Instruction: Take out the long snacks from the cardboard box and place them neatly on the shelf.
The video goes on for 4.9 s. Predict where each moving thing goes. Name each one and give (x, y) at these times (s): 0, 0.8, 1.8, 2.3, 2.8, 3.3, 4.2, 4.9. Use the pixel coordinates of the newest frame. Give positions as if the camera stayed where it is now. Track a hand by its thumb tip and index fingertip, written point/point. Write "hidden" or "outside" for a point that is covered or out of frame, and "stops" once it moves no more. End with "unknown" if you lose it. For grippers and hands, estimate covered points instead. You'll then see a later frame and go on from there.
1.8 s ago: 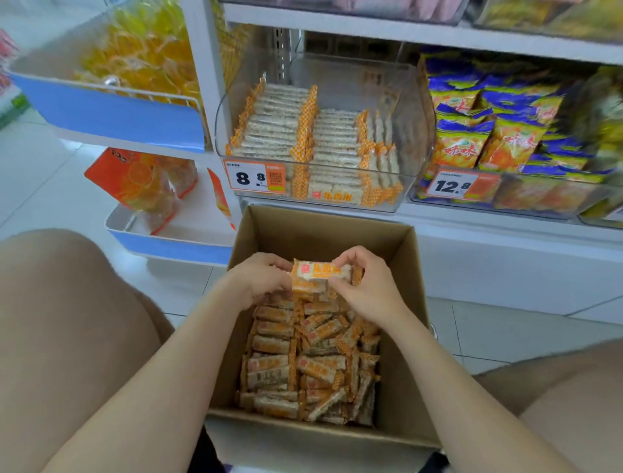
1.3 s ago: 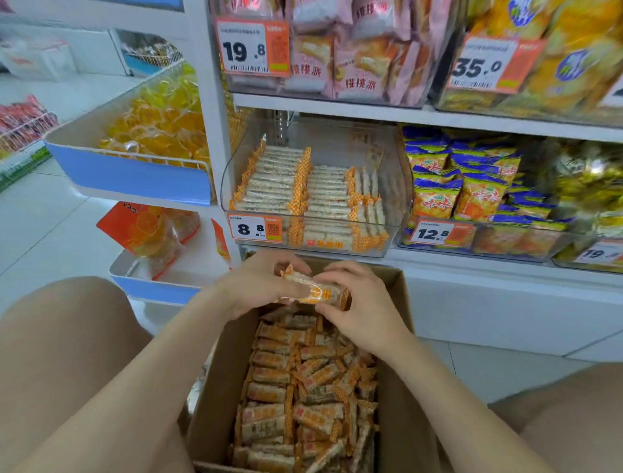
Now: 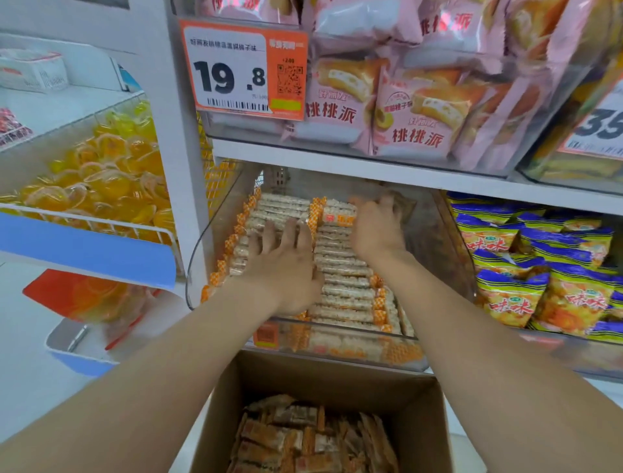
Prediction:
bunch of orange-and-white snack bars: hidden hidden hidden hidden hidden outside (353, 293) (356, 232)
left hand: (314, 267)/(303, 222) (318, 266)/(304, 223) (284, 453)/(295, 435) outside/(270, 471) outside outside (336, 299)/(343, 267) (322, 273)/(306, 235)
right hand: (369, 231)/(356, 197) (365, 221)/(372, 201) outside outside outside outside (376, 324)/(370, 266) (385, 250)/(383, 218)

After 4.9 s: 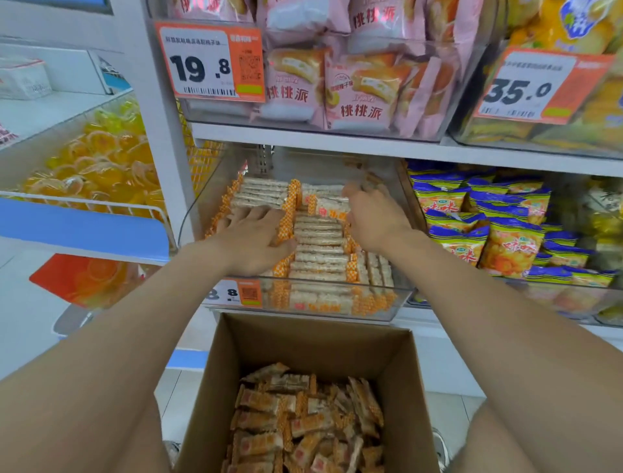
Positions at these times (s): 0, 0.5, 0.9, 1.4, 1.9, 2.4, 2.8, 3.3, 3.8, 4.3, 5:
bunch of orange-and-white snack bars: (329, 206) (318, 211) (316, 210) (321, 213) (321, 213) (321, 213) (321, 213) (321, 213) (321, 213) hidden hidden
bunch of orange-and-white snack bars: hidden hidden hidden hidden hidden hidden outside (315, 404) (314, 358) (324, 241) (314, 224)
left hand: (298, 239)/(284, 210) (296, 244)/(284, 212) (297, 237)/(281, 209) (284, 346)/(302, 352) (275, 464)/(287, 458) outside/(269, 461) outside (292, 440)/(310, 415) (316, 371)/(305, 328) (299, 257)/(283, 219) (303, 261)/(278, 214)
right hand: (356, 220)/(352, 192) (347, 214)/(331, 196) (332, 223)/(342, 191) (333, 392)/(359, 394) (339, 466)/outside outside outside (329, 434)/(318, 407) (322, 400)/(320, 345) (353, 258)/(349, 235) (340, 232)/(330, 196)

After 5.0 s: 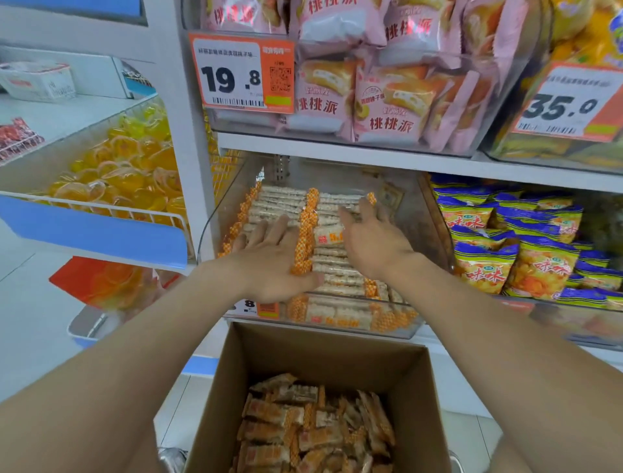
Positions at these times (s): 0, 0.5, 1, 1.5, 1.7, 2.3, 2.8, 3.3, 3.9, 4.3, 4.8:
bunch of orange-and-white snack bars: hidden hidden hidden hidden hidden hidden hidden (328, 467) (330, 406) (314, 372) (338, 261)
left hand: (322, 273)/(297, 223) (321, 248)/(301, 210) (313, 243)/(299, 209) (312, 346)/(311, 349) (295, 443)/(294, 432) outside outside outside (306, 448)/(312, 399) (301, 415)/(299, 342) (342, 279)/(339, 239)
right hand: (358, 244)/(349, 207) (346, 240)/(353, 200) (340, 240)/(349, 208) (346, 383)/(361, 387) (363, 428)/(374, 425) outside outside outside/(345, 458) (342, 400)/(354, 340) (319, 382)/(331, 347) (358, 261)/(349, 269)

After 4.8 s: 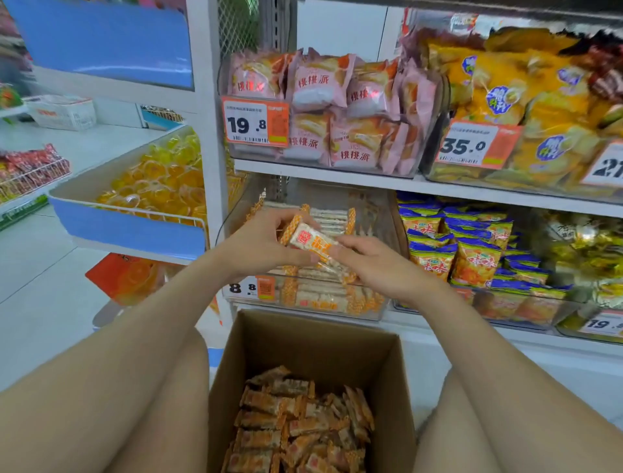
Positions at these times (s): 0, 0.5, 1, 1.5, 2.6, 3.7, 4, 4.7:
bunch of orange-and-white snack bars: hidden hidden hidden hidden hidden (314, 368) (311, 340) (304, 282)
left hand: (319, 259)/(318, 233) (303, 260)/(304, 230) (308, 261)/(308, 233) (308, 258)/(309, 260) (271, 414)/(273, 386) (300, 390)/(296, 361) (293, 336)/(301, 327) (299, 275)/(298, 259)
right hand: (330, 247)/(325, 256) (334, 260)/(333, 239) (339, 259)/(329, 238) (324, 245)/(330, 260) (318, 416)/(308, 392) (320, 368)/(322, 354) (320, 356)/(320, 338) (316, 281)/(302, 257)

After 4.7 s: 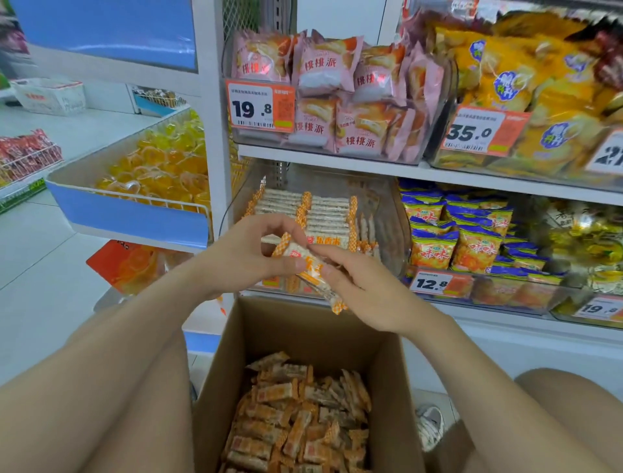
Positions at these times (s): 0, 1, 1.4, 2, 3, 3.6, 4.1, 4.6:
bunch of orange-and-white snack bars: (310, 268) (320, 254) (322, 255) (326, 252) stops
bunch of orange-and-white snack bars: hidden hidden hidden hidden hidden (284, 447) (284, 424) (319, 367)
left hand: (307, 261)/(306, 245) (312, 267)/(306, 235) (310, 269)/(306, 234) (297, 360)/(292, 355) (273, 430)/(277, 413) (275, 462)/(271, 437) (274, 437)/(271, 415) (307, 393)/(304, 354)
right hand: (323, 267)/(308, 243) (328, 252)/(341, 229) (339, 246)/(350, 237) (318, 378)/(333, 389) (321, 416)/(310, 407) (302, 445)/(304, 422) (317, 430)/(311, 427) (348, 357)/(346, 359)

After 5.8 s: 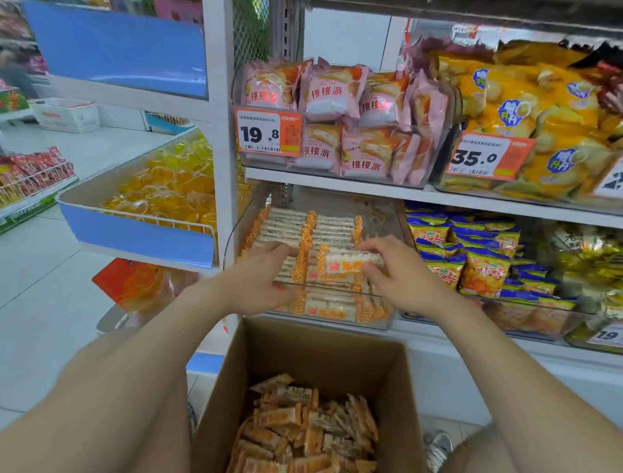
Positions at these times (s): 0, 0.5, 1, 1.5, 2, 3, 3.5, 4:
bunch of orange-and-white snack bars: (346, 263) (331, 282) (331, 288) (333, 293) (333, 293) (333, 293) (333, 293) hidden
bunch of orange-and-white snack bars: hidden hidden hidden hidden hidden (320, 430) (321, 393) (329, 319)
left hand: (301, 292)/(297, 248) (298, 316)/(315, 264) (300, 300)/(309, 259) (304, 408)/(303, 403) (272, 454)/(273, 445) (295, 450)/(298, 425) (314, 415)/(316, 359) (322, 320)/(325, 280)
right hand: (361, 265)/(357, 246) (340, 284)/(342, 267) (348, 275)/(357, 270) (332, 434)/(342, 438) (335, 460)/(334, 465) (330, 401)/(330, 387) (327, 379)/(315, 365) (332, 306)/(325, 285)

